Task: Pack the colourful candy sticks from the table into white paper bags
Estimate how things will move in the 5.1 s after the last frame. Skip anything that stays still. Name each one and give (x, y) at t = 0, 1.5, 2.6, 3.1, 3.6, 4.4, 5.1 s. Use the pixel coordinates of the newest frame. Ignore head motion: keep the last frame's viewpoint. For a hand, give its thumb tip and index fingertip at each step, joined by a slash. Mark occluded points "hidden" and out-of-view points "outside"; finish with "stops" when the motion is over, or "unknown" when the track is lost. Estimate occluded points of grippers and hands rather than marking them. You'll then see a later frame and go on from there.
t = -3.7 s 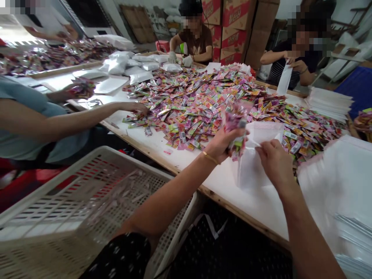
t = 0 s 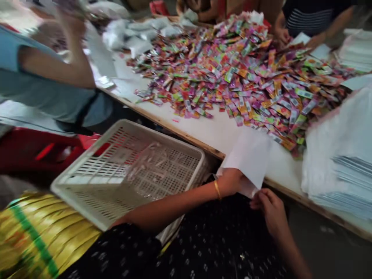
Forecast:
white padded bag: (246, 159) (267, 175) (264, 168) (206, 93) (152, 22) stops
left hand: (248, 179)/(252, 178) (249, 188)/(264, 185) (246, 174)/(239, 174) unknown
right hand: (259, 191)/(256, 196) (292, 196)/(289, 184) (279, 184)/(280, 182) unknown

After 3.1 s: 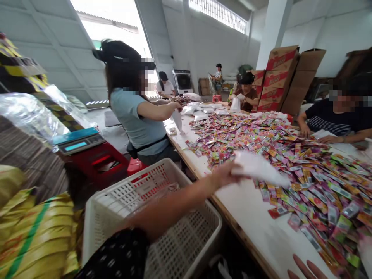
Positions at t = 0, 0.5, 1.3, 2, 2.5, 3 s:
white padded bag: (241, 160) (218, 113) stops
bunch of colourful candy sticks: hidden hidden hidden (261, 207) (271, 209) (267, 200)

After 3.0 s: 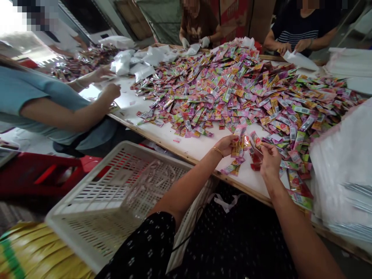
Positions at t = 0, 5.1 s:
bunch of colourful candy sticks: (239, 144) (170, 149)
left hand: (241, 137)/(240, 139) (172, 145)/(175, 145)
right hand: (262, 145)/(263, 144) (267, 136)/(270, 135)

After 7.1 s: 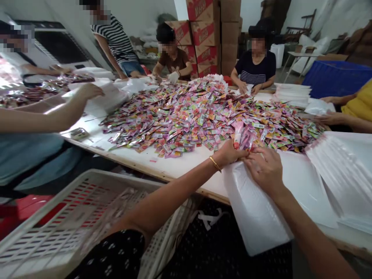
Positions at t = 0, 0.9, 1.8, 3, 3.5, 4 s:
bunch of colourful candy sticks: (244, 138) (239, 156) (246, 139) hidden hidden hidden
white padded bag: (256, 205) (238, 211) (241, 153) (241, 160) (266, 166) (278, 169)
left hand: (251, 154)/(244, 154) (242, 170)/(237, 162) (243, 152)/(241, 149) (242, 160)/(242, 162) (219, 138)/(217, 130) (220, 154)/(222, 149)
right hand: (248, 159)/(249, 157) (245, 160)/(244, 166) (257, 134)/(247, 131) (263, 147)/(261, 150) unknown

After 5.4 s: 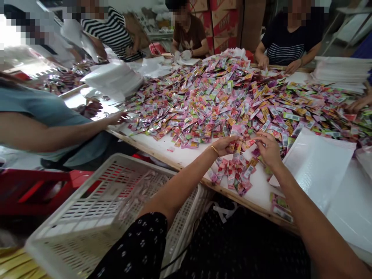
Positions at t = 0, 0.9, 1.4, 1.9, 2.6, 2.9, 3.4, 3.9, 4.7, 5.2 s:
bunch of colourful candy sticks: (237, 144) (245, 146) (250, 148) (245, 142) (209, 147) (216, 149) (213, 149) (232, 135) (223, 140) (232, 142)
right hand: (258, 141)/(253, 139) (246, 162)/(242, 151) (256, 147)/(253, 145) (246, 149)/(252, 125) (242, 143)/(244, 139) (233, 129)/(248, 126) (244, 142)/(246, 145) (238, 142)/(241, 136) (247, 144)/(246, 138) (252, 146)/(249, 146)

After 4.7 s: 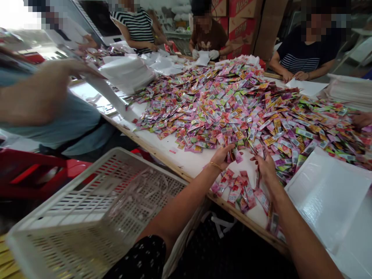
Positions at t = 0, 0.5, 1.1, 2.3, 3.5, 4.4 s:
white padded bag: (327, 195) (327, 195) (327, 195) (327, 195) (315, 192) (296, 189)
bunch of colourful candy sticks: (231, 150) (240, 153) (252, 158) (251, 166) (256, 165) (329, 155)
right hand: (255, 157)/(254, 150) (261, 161)/(258, 160) (260, 162)/(262, 163) (260, 163)/(254, 156) (339, 165)/(339, 162) (332, 165)/(333, 148)

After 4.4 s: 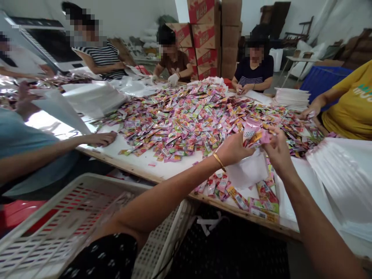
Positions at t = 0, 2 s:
white padded bag: (247, 164) (261, 163)
left hand: (254, 151)/(248, 147) (257, 165)/(258, 165)
right hand: (260, 142)/(262, 132) (270, 136)/(263, 141)

